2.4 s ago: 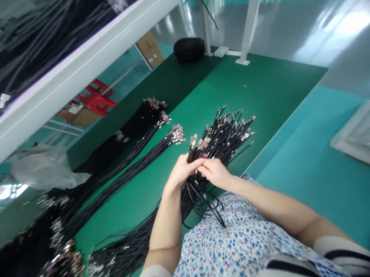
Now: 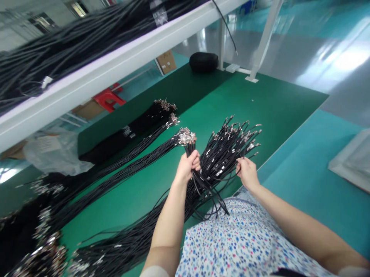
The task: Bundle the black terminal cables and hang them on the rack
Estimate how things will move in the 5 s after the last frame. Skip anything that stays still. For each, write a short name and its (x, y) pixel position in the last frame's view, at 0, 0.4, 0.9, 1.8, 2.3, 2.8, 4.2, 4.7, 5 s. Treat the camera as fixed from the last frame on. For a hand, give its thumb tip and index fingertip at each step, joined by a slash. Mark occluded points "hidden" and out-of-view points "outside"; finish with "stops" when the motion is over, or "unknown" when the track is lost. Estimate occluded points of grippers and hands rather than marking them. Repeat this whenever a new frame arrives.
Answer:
bundle of black terminal cables: (195, 174) (209, 176) (199, 175) (184, 176) (198, 171) (200, 183) (187, 172) (192, 181) (185, 174)
left hand: (198, 150)/(198, 156) (215, 156)/(214, 154) (205, 160)/(205, 159) (181, 154)/(182, 159) (200, 151)/(200, 155) (208, 172)/(203, 167) (188, 155)/(190, 155) (195, 164)/(197, 164) (184, 156)/(184, 160)
right hand: (236, 159)/(238, 164) (220, 172)/(224, 177) (204, 166)/(205, 170) (225, 150)/(227, 151) (237, 139)/(242, 141) (207, 170)/(211, 173) (190, 161)/(196, 166) (198, 174)/(202, 178) (216, 150)/(215, 153)

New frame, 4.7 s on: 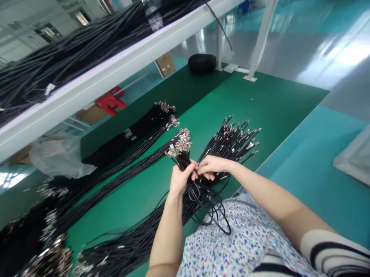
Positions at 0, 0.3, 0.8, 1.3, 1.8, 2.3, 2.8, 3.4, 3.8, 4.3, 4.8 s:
bundle of black terminal cables: (191, 180) (184, 174) (183, 170) (196, 173) (190, 175) (188, 170) (199, 172) (193, 169) (196, 170) (194, 166) (203, 174)
left hand: (194, 163)/(196, 163) (183, 156)/(183, 160) (180, 151)/(179, 158) (199, 154)/(196, 150) (191, 159)/(192, 163) (186, 151)/(187, 156) (202, 153)/(205, 154) (193, 151)/(192, 151) (198, 152)/(198, 152) (193, 153)/(191, 161) (208, 156)/(209, 152)
right hand: (197, 173)/(201, 178) (216, 150)/(215, 153) (222, 146)/(224, 150) (205, 169)/(207, 169) (222, 149)/(226, 154) (222, 153)/(226, 159) (203, 164)/(204, 170) (209, 167)/(216, 174) (208, 173)/(214, 178) (237, 153)/(240, 158) (214, 156)/(218, 162)

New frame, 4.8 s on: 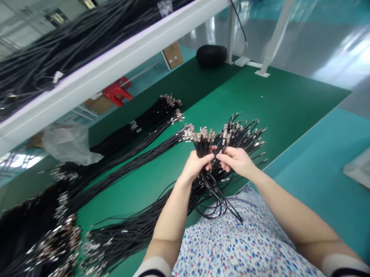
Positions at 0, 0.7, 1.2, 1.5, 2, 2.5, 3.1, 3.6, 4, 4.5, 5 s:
bundle of black terminal cables: (206, 172) (196, 173) (190, 171) (199, 173) (213, 173) (202, 165) (196, 171) (197, 170) (197, 168) (193, 168) (201, 167)
left hand: (212, 154)/(213, 150) (200, 153)/(200, 151) (192, 149)/(189, 149) (206, 153)/(204, 148) (222, 159)/(219, 160) (208, 153)/(207, 154) (199, 155)/(195, 159) (200, 152)/(200, 152) (201, 154)/(203, 149) (198, 155)/(201, 152) (207, 156)/(207, 158)
right hand: (219, 155)/(222, 161) (210, 163)/(218, 170) (221, 149)/(217, 151) (207, 152)/(212, 159) (216, 146)/(222, 153) (253, 183)/(253, 188) (235, 175)/(237, 176) (234, 164)/(238, 166) (210, 168)/(212, 169) (198, 160)/(196, 157) (192, 137)/(195, 144)

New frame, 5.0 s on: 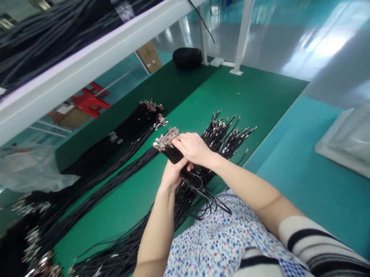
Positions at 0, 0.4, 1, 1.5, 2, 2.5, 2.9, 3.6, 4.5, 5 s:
bundle of black terminal cables: (185, 169) (175, 165) (175, 167) (183, 171) (181, 173) (179, 174) (183, 174) (178, 168) (185, 172) (186, 172)
left hand: (189, 157)/(190, 160) (174, 152)/(175, 154) (173, 151)/(174, 153) (188, 153)/(188, 155) (186, 155)/(187, 151) (182, 158)/(183, 154) (189, 158)/(187, 151) (177, 151)/(176, 156) (187, 155)/(189, 153) (192, 155)/(192, 154)
right hand: (171, 141)/(176, 147) (223, 142)/(224, 148) (223, 151)/(226, 156) (201, 144)/(204, 149) (189, 153)/(191, 151) (187, 142)/(195, 146) (176, 149)/(183, 153) (226, 152)/(230, 156) (196, 169)/(205, 172) (193, 160)/(199, 165)

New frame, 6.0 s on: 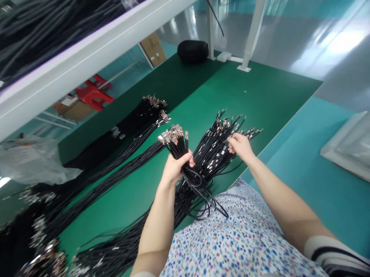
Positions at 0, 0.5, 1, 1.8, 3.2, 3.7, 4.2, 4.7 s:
bundle of black terminal cables: (187, 169) (191, 176) (196, 175) (189, 169) (194, 176) (192, 166) (195, 163) (199, 166)
left hand: (192, 153)/(191, 154) (196, 158)/(195, 159) (199, 161)/(199, 154) (193, 152)/(191, 155) (202, 166)/(201, 159) (197, 152)/(195, 154) (200, 150)/(201, 148) (202, 155)/(200, 146)
right hand: (229, 139)/(229, 142) (227, 147)/(229, 150) (202, 164)/(204, 165) (229, 146)/(235, 152) (193, 154)/(196, 157) (244, 139)/(245, 144) (211, 156)/(219, 161) (193, 146)/(201, 152)

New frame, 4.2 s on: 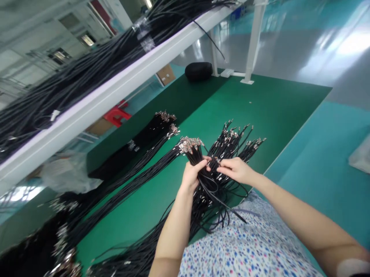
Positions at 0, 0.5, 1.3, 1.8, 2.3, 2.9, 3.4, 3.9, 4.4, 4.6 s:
bundle of black terminal cables: (203, 175) (207, 177) (214, 167) (213, 170) (216, 169) (212, 165) (211, 165) (211, 167) (216, 167) (215, 165)
left hand: (207, 162)/(209, 160) (210, 166)/(207, 158) (219, 155)/(218, 158) (217, 156)/(216, 155) (222, 161)/(220, 156) (217, 152)/(215, 152) (217, 154)/(216, 153) (216, 155)/(215, 155) (222, 159)/(218, 153) (220, 157)/(218, 153)
right hand: (219, 168)/(227, 172) (201, 158)/(209, 164) (246, 151)/(247, 155) (218, 167)/(224, 169) (214, 152)/(220, 156) (242, 153)/(244, 157) (238, 148)/(240, 152) (217, 157)/(221, 156) (219, 155)/(220, 156) (232, 149)/(235, 154)

